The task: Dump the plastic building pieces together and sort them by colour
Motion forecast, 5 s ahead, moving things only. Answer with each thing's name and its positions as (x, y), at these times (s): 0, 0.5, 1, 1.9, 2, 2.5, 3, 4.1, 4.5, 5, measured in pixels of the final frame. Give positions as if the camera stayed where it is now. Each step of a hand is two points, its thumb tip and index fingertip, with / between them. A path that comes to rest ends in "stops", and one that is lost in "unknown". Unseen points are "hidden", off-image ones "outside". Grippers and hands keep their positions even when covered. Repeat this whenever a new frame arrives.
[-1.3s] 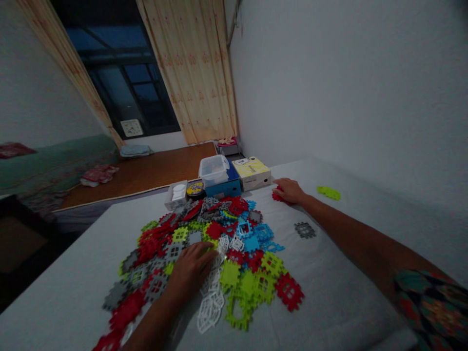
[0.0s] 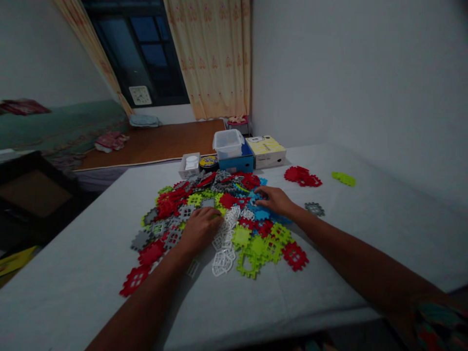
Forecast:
blue open frame piece: (257, 196) (327, 183) (363, 204) stops
blue toothed plastic piece: hidden hidden hidden (275, 202) (275, 201) (312, 170) (343, 179) (352, 193) (357, 198) (357, 198)
left hand: (219, 223)/(223, 222) (220, 223)/(226, 221) (220, 223)/(228, 221) (224, 226)/(230, 224) (225, 226)/(230, 225) (223, 224)/(228, 222) (224, 224)/(228, 222) (224, 226)/(231, 226) (223, 225)/(229, 225) (193, 207)/(202, 203)
right hand: (256, 204)/(254, 195) (325, 180)/(324, 180) (343, 180)/(346, 172) (275, 214)/(270, 197) (276, 212)/(271, 195) (308, 177)/(313, 167) (339, 182)/(347, 176) (327, 192)/(324, 183) (273, 218)/(266, 204) (270, 214)/(266, 202)

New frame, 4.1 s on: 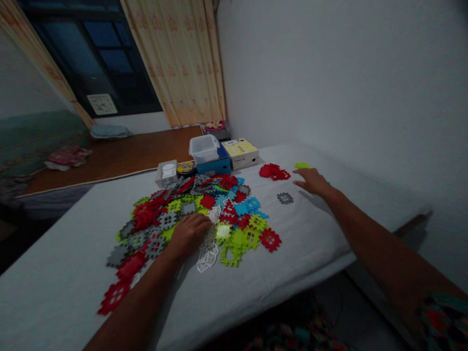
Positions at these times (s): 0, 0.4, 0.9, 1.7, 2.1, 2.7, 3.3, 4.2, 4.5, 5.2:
grey solid square piece: (188, 208) (188, 208) (188, 208) (188, 208) (188, 208) (198, 239) (208, 220) (287, 198) stops
left hand: (206, 227)/(213, 226) (205, 226)/(211, 225) (173, 213)/(182, 208) (168, 215)/(173, 211) (179, 231)/(182, 223) (164, 224)/(172, 221) (180, 230)/(183, 220) (187, 237)/(189, 218) (184, 231)/(187, 216) (175, 226)/(181, 220)
right hand: (293, 183)/(291, 176) (251, 213)/(244, 201) (248, 209)/(244, 199) (249, 202)/(245, 202) (247, 199)/(245, 199) (202, 244)/(186, 226) (205, 218)/(202, 217) (282, 184)/(282, 183) (241, 209)/(237, 207) (189, 209)/(192, 200)

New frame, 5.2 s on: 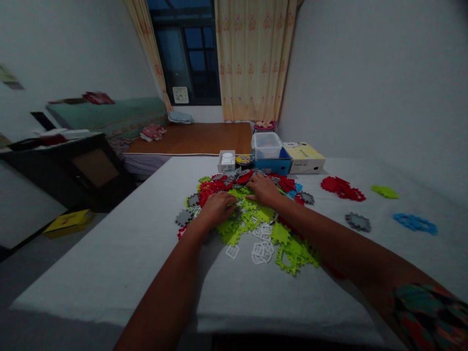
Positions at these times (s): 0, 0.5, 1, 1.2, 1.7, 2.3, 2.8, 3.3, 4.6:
lime green toothed piece: hidden hidden hidden hidden hidden hidden (237, 212) (240, 210) (405, 190)
left hand: (234, 207)/(238, 204) (233, 206)/(238, 204) (235, 205)/(241, 205) (236, 205)/(240, 205) (236, 204)/(241, 203) (239, 212)/(241, 203) (227, 216)/(234, 206) (231, 212)/(233, 207) (227, 223)/(229, 220)
right hand: (247, 196)/(249, 189) (265, 188)/(263, 193) (283, 197)/(283, 199) (292, 194)/(291, 194) (279, 211)/(274, 201) (261, 223)/(260, 217) (245, 219)/(238, 204) (244, 220)/(238, 210) (317, 194)/(312, 192)

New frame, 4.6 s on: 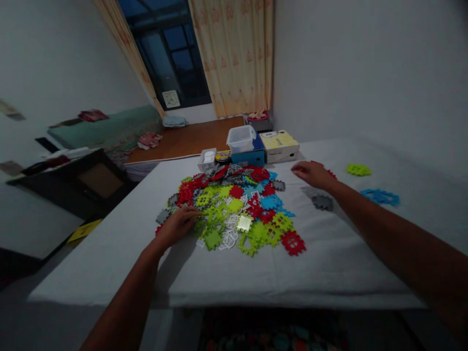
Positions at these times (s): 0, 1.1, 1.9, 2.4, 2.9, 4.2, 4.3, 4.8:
lime green window piece: (282, 223) (286, 207) (353, 169) (353, 169) (353, 169) hidden hidden hidden
lime green solid square piece: (244, 223) (244, 212) (239, 205) (247, 208) (287, 170) (357, 168) stops
left hand: (197, 219)/(202, 215) (246, 222)/(251, 207) (242, 215)/(244, 199) (237, 208)/(244, 204) (239, 209)/(246, 206) (236, 210)/(244, 211) (234, 209)/(243, 209) (211, 204)/(217, 200)
right hand: (280, 183)/(277, 180) (286, 208)/(283, 204) (311, 171)/(309, 166) (256, 214)/(249, 204) (293, 170)/(288, 170) (350, 177)/(347, 170) (350, 173)/(345, 166) (314, 177)/(304, 171)

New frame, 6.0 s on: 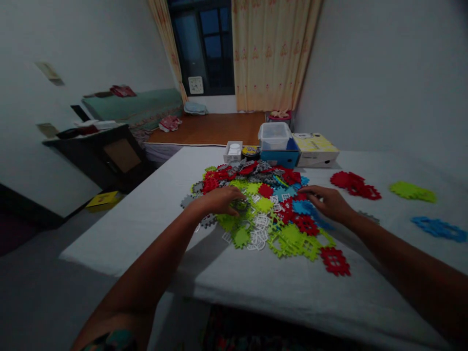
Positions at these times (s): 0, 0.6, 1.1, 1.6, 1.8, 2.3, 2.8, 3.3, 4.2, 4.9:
lime green plastic tile: hidden (261, 205) (283, 186) (370, 189) (403, 190) (403, 190) (403, 190) (403, 190) (403, 190) hidden
lime green solid toothed tile: hidden hidden hidden hidden hidden hidden (226, 215) (224, 215) (350, 185) (391, 191)
left hand: (236, 215)/(247, 202) (226, 199)/(240, 195) (225, 205)/(241, 201) (233, 196)/(236, 193) (227, 190)/(228, 181) (207, 185)/(214, 181) (226, 199)/(230, 193) (220, 190)/(227, 189) (249, 212)/(253, 211) (246, 194)/(247, 195)
right hand: (308, 196)/(300, 193) (263, 211)/(257, 201) (286, 188)/(282, 186) unknown

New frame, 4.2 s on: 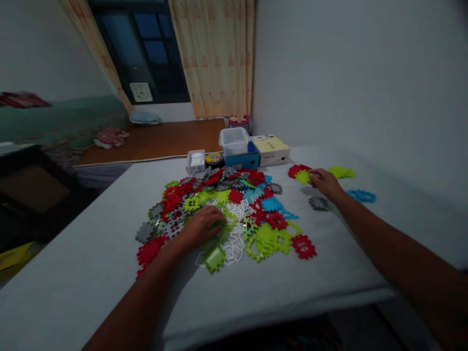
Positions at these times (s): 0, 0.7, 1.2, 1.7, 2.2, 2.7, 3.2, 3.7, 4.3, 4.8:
lime green solid toothed tile: (303, 176) (330, 175) stops
lime green open square frame: hidden (215, 259) (215, 259) (204, 241) (192, 322) stops
lime green open frame piece: hidden hidden hidden hidden hidden hidden (227, 181) (237, 177) (243, 171) (215, 252)
bunch of white lattice pieces: (234, 249) (234, 249) (234, 249) (234, 249) (234, 249) (234, 249) (236, 219) (222, 225) (209, 232) (213, 220)
left hand: (222, 225)/(227, 222) (216, 207)/(217, 207) (200, 208)/(205, 205) (215, 249)/(226, 231) (205, 221)/(212, 218) (211, 253)/(220, 247) (247, 265)/(257, 248) (220, 219)/(230, 212) (219, 196)/(220, 189) (207, 222)/(213, 220)
right hand: (310, 175)/(307, 174) (274, 182)/(269, 178) (225, 210)/(211, 206) (229, 200)/(224, 196) (217, 240)/(214, 233) (224, 213)/(217, 200) (230, 181)/(231, 179) (240, 180)/(242, 175) (238, 178)/(239, 176) (226, 227)/(220, 222)

